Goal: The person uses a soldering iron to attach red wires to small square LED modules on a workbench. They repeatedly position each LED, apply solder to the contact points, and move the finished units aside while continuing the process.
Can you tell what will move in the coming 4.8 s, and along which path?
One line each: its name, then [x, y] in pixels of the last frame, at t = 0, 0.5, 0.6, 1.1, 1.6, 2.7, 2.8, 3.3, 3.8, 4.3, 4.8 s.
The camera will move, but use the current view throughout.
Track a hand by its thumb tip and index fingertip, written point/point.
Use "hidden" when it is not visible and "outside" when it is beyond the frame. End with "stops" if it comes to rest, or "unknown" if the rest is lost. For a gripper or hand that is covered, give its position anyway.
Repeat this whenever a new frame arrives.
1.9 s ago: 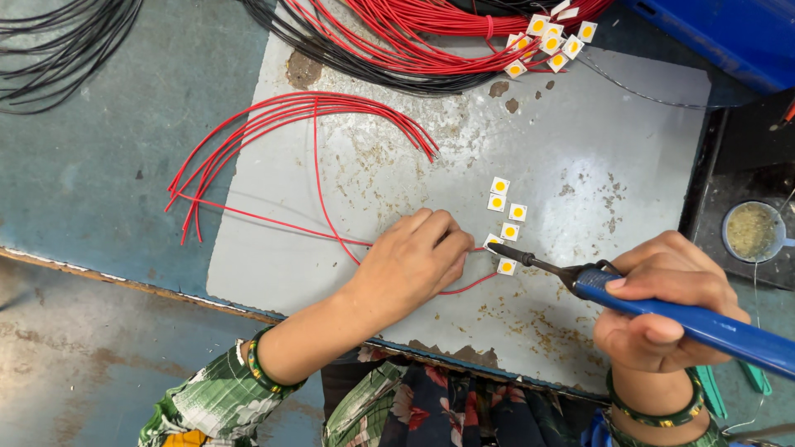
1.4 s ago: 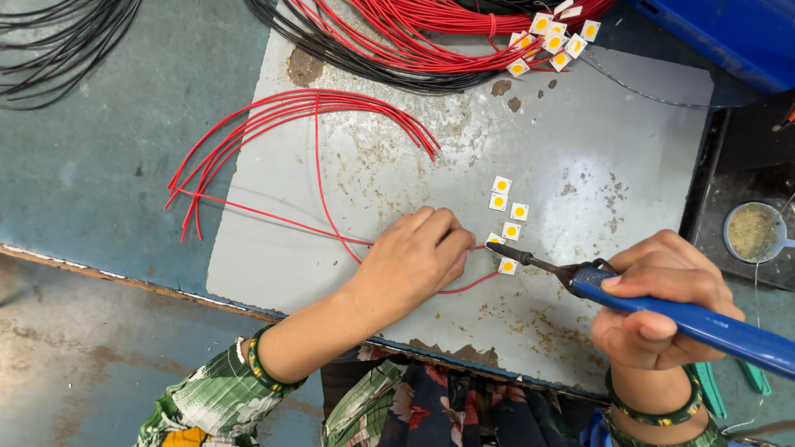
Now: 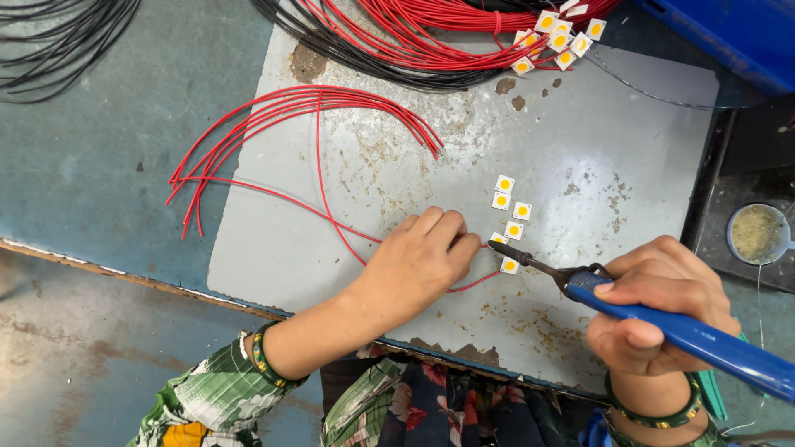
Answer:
blue soldering iron: [643, 312] [637, 312] [637, 312] [649, 311] [688, 250] [734, 218] [728, 209] [694, 213] [698, 212] [700, 220] [696, 222]
square white LED module: [498, 243] [498, 243] [498, 243] [498, 243] [494, 244] [504, 259] stops
square white LED module: [514, 230] [514, 230] [514, 230] [514, 230] [514, 230] [488, 240] [490, 238] [494, 244] stops
red wire: [329, 220] [328, 221] [328, 221] [328, 221] [330, 219] [346, 237] stops
red wire: hidden hidden hidden hidden hidden hidden hidden hidden [307, 135] [325, 190] [325, 188]
left hand: [458, 259]/[468, 242] [455, 264]/[471, 247] [457, 264]/[472, 247] [460, 263]/[470, 249] [463, 267]/[470, 254] [476, 237]/[451, 220] [471, 243]/[456, 222] [386, 113]/[388, 106] [400, 142]/[400, 134] [425, 200]/[422, 185] [432, 170]/[420, 157]
right hand: [641, 326]/[624, 277] [628, 322]/[615, 280] [631, 326]/[617, 282] [667, 346]/[687, 290] [763, 317]/[736, 259] outside/[755, 234] outside/[746, 232] [757, 254]/[713, 221] [775, 254]/[716, 224] [788, 263]/[726, 236] [789, 269]/[726, 237]

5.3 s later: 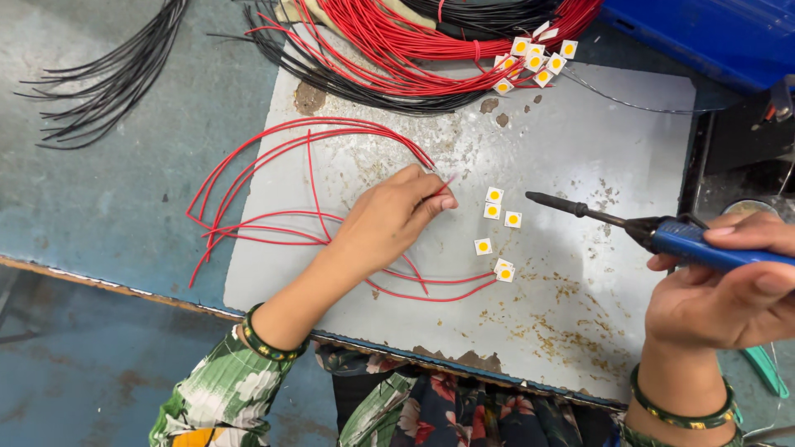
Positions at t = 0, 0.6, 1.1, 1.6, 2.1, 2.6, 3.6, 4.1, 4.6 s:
blue soldering iron: [681, 240] [686, 235] [680, 238] [634, 303] [628, 304] [626, 304] [624, 305] [618, 303] [611, 312]
left hand: [449, 205]/[445, 196] [451, 238]/[449, 229] [449, 261]/[444, 254] [453, 266]/[452, 258] [454, 267]/[456, 255] [454, 266]/[455, 256] [453, 268]/[456, 258] [453, 267]/[465, 259] [454, 267]/[470, 258]
right hand: [779, 287]/[719, 250] [789, 281]/[726, 246] [772, 273]/[716, 235] [639, 323]/[641, 264] [619, 326]/[607, 278] [613, 325]/[603, 277] [617, 327]/[607, 281] [603, 322]/[599, 283] [599, 318]/[598, 280]

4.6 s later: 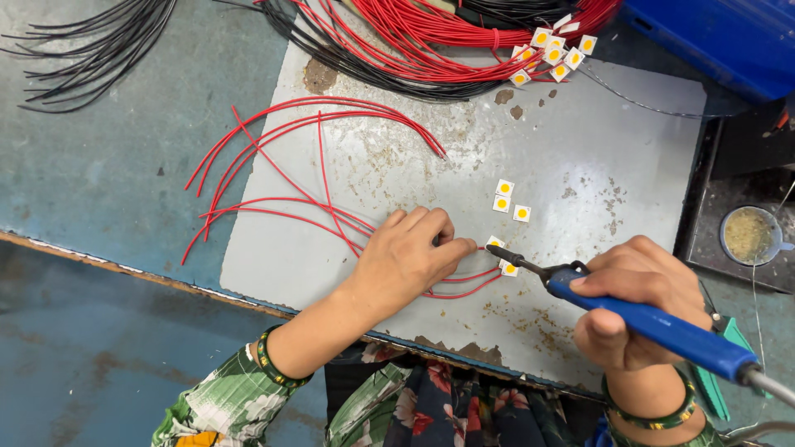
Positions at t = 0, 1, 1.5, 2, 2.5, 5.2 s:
blue soldering iron: [617, 307] [623, 305] [620, 314] [643, 306] [661, 275] [706, 216]
square white LED module: [496, 246] [496, 246] [496, 246] [496, 246] [494, 228] [527, 283]
red wire: [344, 215] [344, 215] [345, 217] [344, 218] [339, 219] [351, 249]
left hand: [455, 258]/[472, 249] [456, 258]/[473, 249] [456, 260]/[472, 250] [458, 262]/[471, 250] [403, 278]/[410, 267] [462, 194]/[471, 178]
right hand: [608, 311]/[604, 276] [613, 322]/[609, 275] [602, 321]/[599, 280] [641, 323]/[638, 272] [703, 311]/[688, 255] [788, 248]/[752, 226]

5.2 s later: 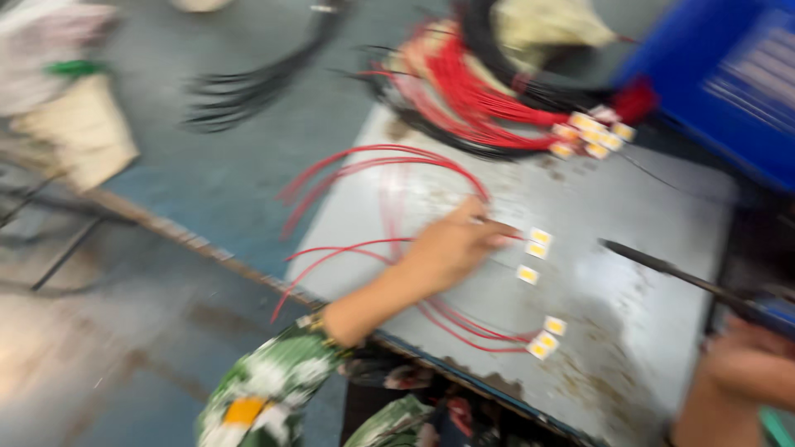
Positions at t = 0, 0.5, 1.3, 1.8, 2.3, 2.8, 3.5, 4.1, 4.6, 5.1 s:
blue soldering iron: [745, 305] [710, 353] [686, 347] [665, 341] [659, 339] [662, 339] [652, 330] [657, 338] [713, 318] [741, 287]
square white LED module: [527, 274] [527, 274] [527, 274] [527, 274] [527, 274] [527, 274] [527, 274] [527, 274] [532, 272] [538, 323]
red wire: [379, 241] [392, 254] [392, 263] [394, 261] [393, 260] [392, 260] [391, 259] [389, 259] [391, 261] [401, 263]
left hand: [503, 247]/[513, 235] [496, 282]/[501, 268] [502, 289]/[495, 280] [502, 285]/[501, 275] [503, 285]/[502, 273] [505, 282]/[505, 273] [507, 282]/[506, 273] [508, 279]/[508, 269] [505, 288]/[502, 277] [514, 270]/[527, 251]
right hand: outside [768, 377]/[763, 355] [760, 377]/[746, 351] [696, 360]/[689, 326] [682, 361]/[670, 326] [696, 360]/[684, 330] [659, 339]/[653, 314] [659, 344]/[659, 316] [789, 389]/[760, 327] [791, 337]/[770, 299]

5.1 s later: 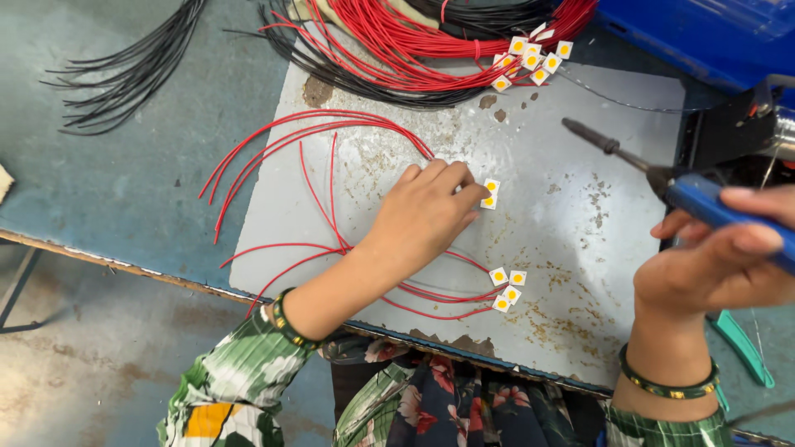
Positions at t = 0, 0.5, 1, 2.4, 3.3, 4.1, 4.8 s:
blue soldering iron: [696, 197] [684, 190] [677, 198] [608, 234] [605, 238] [594, 238] [558, 236]
square white LED module: [488, 201] [471, 212] stops
red wire: hidden hidden [307, 122] [339, 156] stops
left hand: [473, 220]/[482, 198] [467, 218]/[461, 194] [408, 138]/[407, 133] [456, 225]/[452, 214] [458, 224]/[454, 214] [460, 223]/[455, 214] [465, 219]/[460, 209]
right hand: [745, 243]/[724, 203] [731, 226]/[698, 198] [723, 225]/[698, 199] [606, 242]/[600, 214] [599, 243]/[595, 217] [578, 240]/[578, 217] [514, 236]/[538, 220]

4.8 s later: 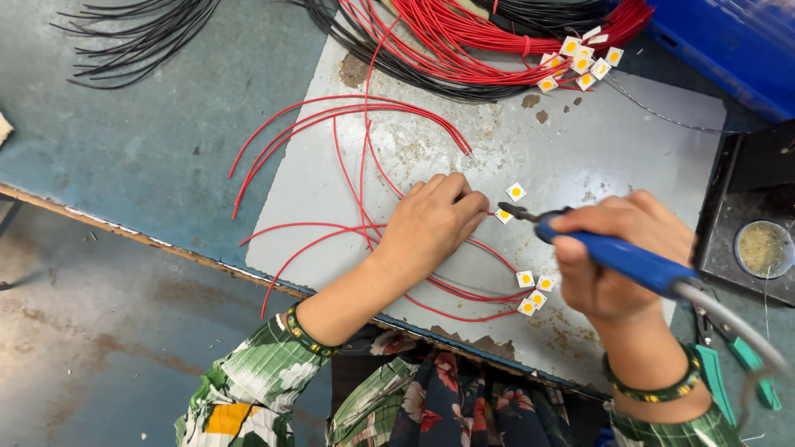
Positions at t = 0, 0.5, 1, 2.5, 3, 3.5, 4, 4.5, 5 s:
blue soldering iron: [596, 245] [674, 237] [739, 214] [731, 215] [744, 220] [703, 205] [649, 209] stops
square white LED module: [504, 215] [504, 214] [506, 236] stops
red wire: [369, 140] [370, 140] [355, 182] stops
red wire: hidden hidden hidden [320, 97] [342, 134] [357, 168] [358, 174] stops
left hand: [484, 218]/[481, 208] [480, 220]/[479, 209] [468, 225]/[471, 207] [442, 115]/[439, 110] [452, 170]/[462, 161] [486, 192]/[489, 181] stops
right hand: [552, 240]/[573, 227] [704, 263]/[699, 226] outside/[759, 226] [768, 221]/[716, 206] outside/[737, 208] [720, 211]/[696, 192] [637, 199]/[623, 194] [638, 204]/[624, 195] [644, 207]/[629, 195]

